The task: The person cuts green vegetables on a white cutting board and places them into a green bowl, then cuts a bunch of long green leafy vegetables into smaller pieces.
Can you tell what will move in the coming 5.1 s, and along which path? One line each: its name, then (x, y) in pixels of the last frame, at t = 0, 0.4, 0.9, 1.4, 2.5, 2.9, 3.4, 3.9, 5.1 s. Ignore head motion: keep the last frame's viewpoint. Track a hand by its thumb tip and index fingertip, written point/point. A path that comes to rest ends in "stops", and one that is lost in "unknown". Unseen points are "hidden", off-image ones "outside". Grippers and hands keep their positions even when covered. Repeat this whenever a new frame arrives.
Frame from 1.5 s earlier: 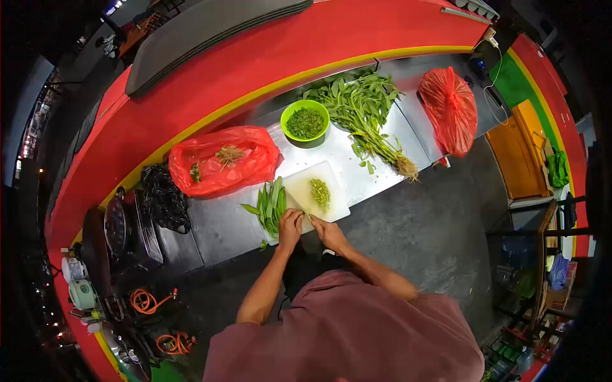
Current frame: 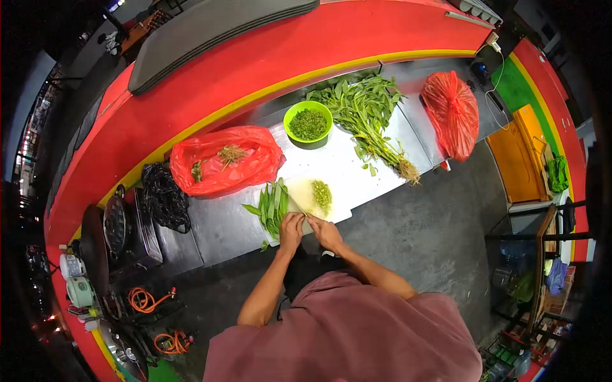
kitchen knife: (299, 207) (299, 208) (297, 208) (298, 210) (297, 210) (302, 210) (312, 211) (314, 212) (309, 206)
right hand: (309, 218)/(308, 212) (310, 220)/(309, 213) (308, 220)/(307, 213) (308, 221)/(307, 213) (305, 219)/(305, 212) (313, 224)/(310, 217) (324, 227)/(322, 219) (326, 226)/(325, 222) (321, 220)/(320, 212)

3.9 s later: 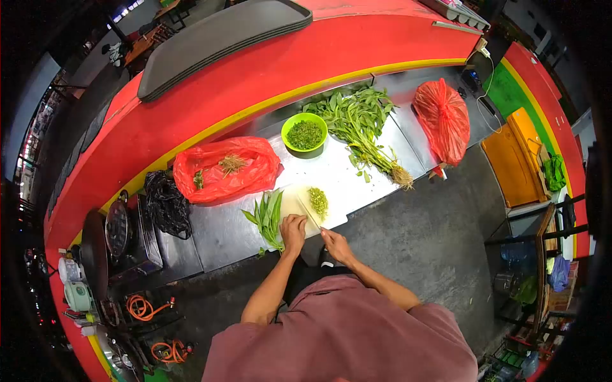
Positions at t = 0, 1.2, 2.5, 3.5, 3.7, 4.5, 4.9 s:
kitchen knife: (311, 217) (306, 211) (307, 216) (302, 212) (299, 208) (304, 214) (305, 214)
right hand: (322, 230)/(321, 227) (318, 224)/(317, 218) (317, 227)/(316, 223) (315, 223)/(314, 217) (310, 218)/(309, 213) (317, 225)/(316, 223) (318, 226)/(316, 222)

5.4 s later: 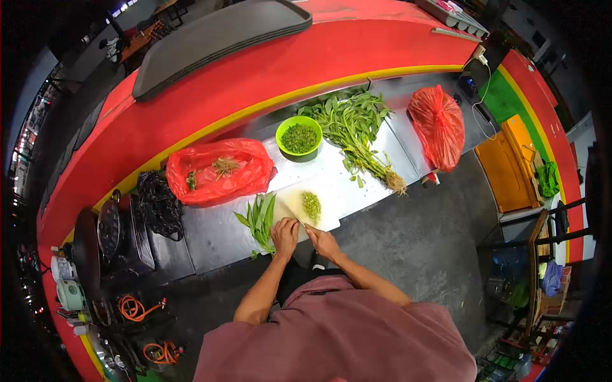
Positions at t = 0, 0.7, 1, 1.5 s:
kitchen knife: (295, 217) (301, 220) (310, 212) (299, 211)

